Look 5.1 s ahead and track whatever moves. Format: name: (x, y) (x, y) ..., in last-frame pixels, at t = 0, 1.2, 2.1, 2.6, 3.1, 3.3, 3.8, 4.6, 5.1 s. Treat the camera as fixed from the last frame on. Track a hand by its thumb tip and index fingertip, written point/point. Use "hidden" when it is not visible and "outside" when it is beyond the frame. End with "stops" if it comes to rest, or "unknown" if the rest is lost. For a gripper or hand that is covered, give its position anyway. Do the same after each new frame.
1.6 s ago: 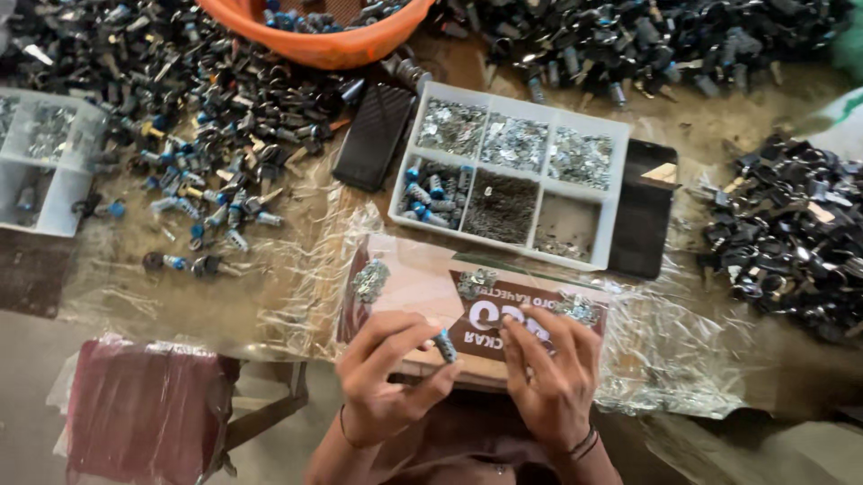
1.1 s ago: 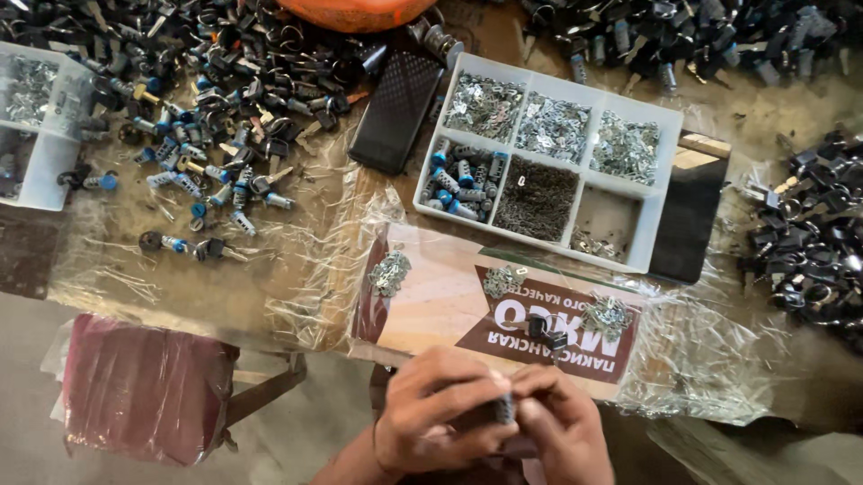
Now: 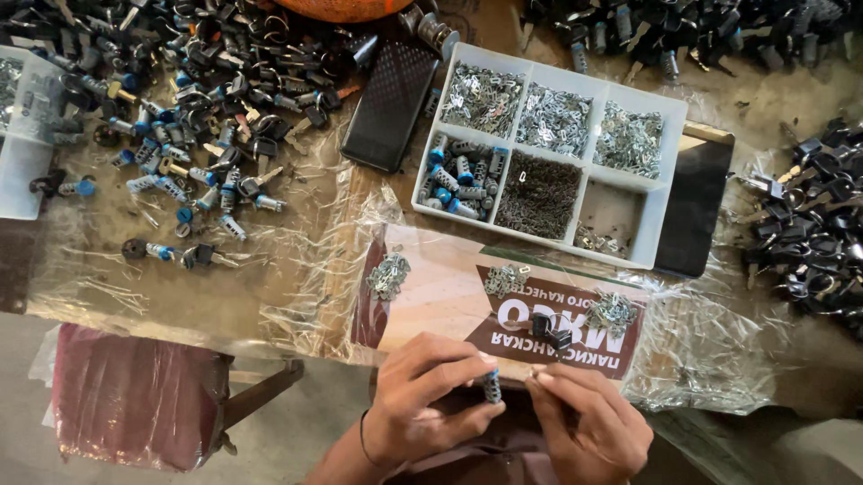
grey lock cylinder with blue cap: (492, 385) (495, 405) (468, 388) (465, 377) (467, 375) (474, 382) (498, 403) (518, 407) (530, 406)
left hand: (496, 402)/(490, 360) (495, 421)/(492, 386) (470, 408)/(463, 368) (468, 395)/(460, 356) (469, 392)/(461, 353) (475, 400)/(469, 359) (496, 424)/(493, 381) (513, 428)/(518, 385) (527, 429)/(531, 386)
right hand: (533, 389)/(547, 383) (511, 412)/(523, 402) (480, 360)/(505, 321) (468, 374)/(491, 314) (481, 379)/(476, 349) (492, 394)/(494, 384) (509, 402)/(525, 398) (522, 415)/(532, 403) (593, 382)/(628, 360)

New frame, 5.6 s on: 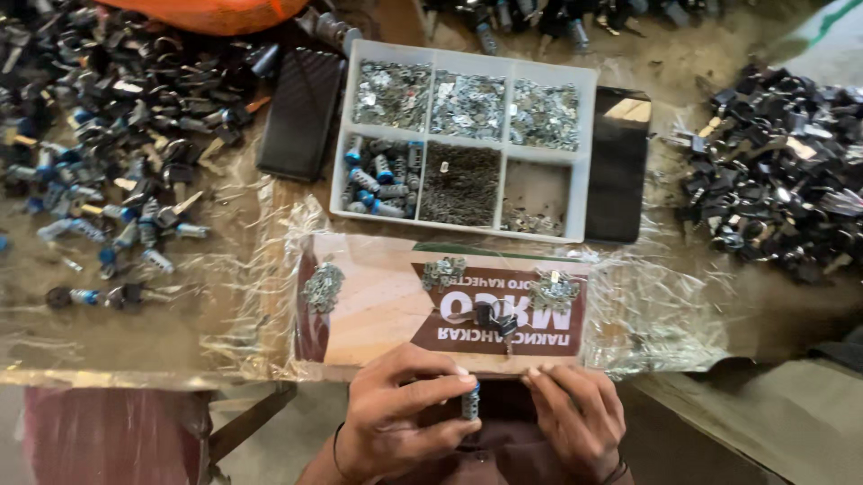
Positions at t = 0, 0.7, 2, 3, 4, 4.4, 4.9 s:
grey lock cylinder with blue cap: (471, 401) (468, 411) (474, 426) (254, 402) (388, 415) (396, 420) (385, 420)
left hand: (471, 422)/(468, 380) (467, 429)/(461, 389) (473, 445)/(471, 408) (275, 413)/(229, 389) (395, 436)/(375, 393) (405, 442)/(385, 399) (387, 440)/(366, 403)
right hand: (527, 377)/(538, 365) (501, 422)/(510, 413) (494, 419)/(504, 417) (324, 379)/(333, 322) (437, 421)/(440, 411) (439, 424)/(442, 412) (421, 406)/(420, 383)

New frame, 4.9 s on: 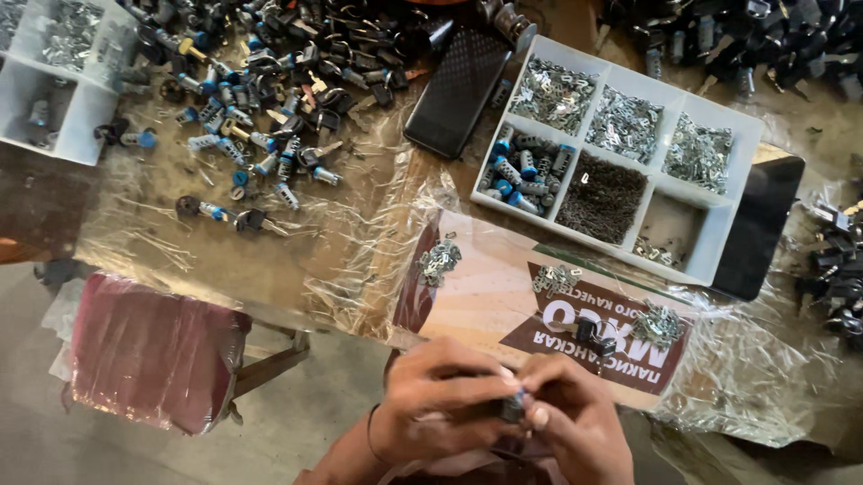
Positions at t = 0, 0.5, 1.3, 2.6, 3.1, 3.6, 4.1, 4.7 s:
grey lock cylinder with blue cap: (515, 406) (412, 357) (447, 360) (534, 397) (513, 376) (520, 379) (539, 399) (547, 399)
left hand: (506, 426)/(505, 384) (423, 374)/(402, 338) (455, 379)/(439, 338) (528, 419)/(536, 378) (513, 397)/(511, 353) (519, 399)/(518, 355) (535, 423)/(536, 376) (544, 425)/(544, 376)
right hand: (526, 403)/(525, 380) (447, 350)/(463, 312) (471, 362)/(465, 329) (540, 398)/(539, 377) (509, 346)/(552, 298) (528, 390)/(535, 384) (543, 436)/(551, 413) (551, 416)/(557, 405)

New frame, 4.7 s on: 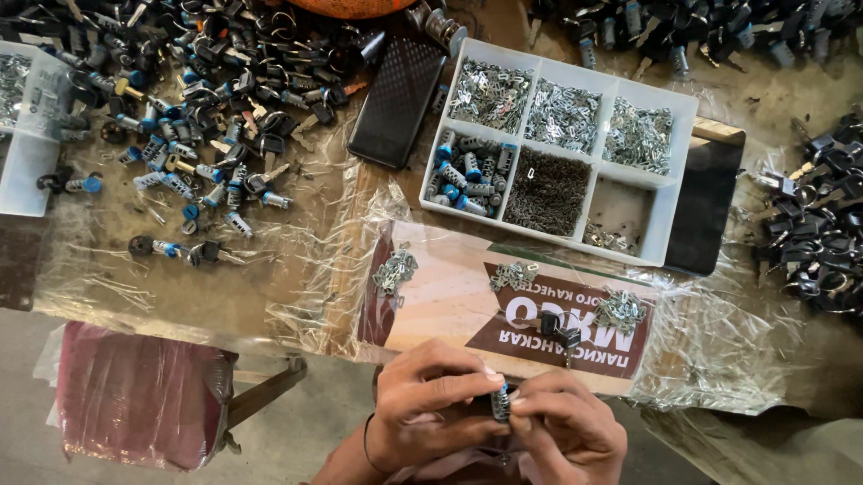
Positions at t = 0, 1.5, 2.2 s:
grey lock cylinder with blue cap: (500, 400) (477, 366) (481, 391)
bunch of black-headed keys: (560, 333) (537, 374) (529, 391)
left hand: (501, 426)/(494, 379) (474, 378)/(482, 350) (479, 396)/(482, 381)
right hand: (516, 415)/(520, 403) (531, 389)/(540, 365) (529, 404)/(534, 385)

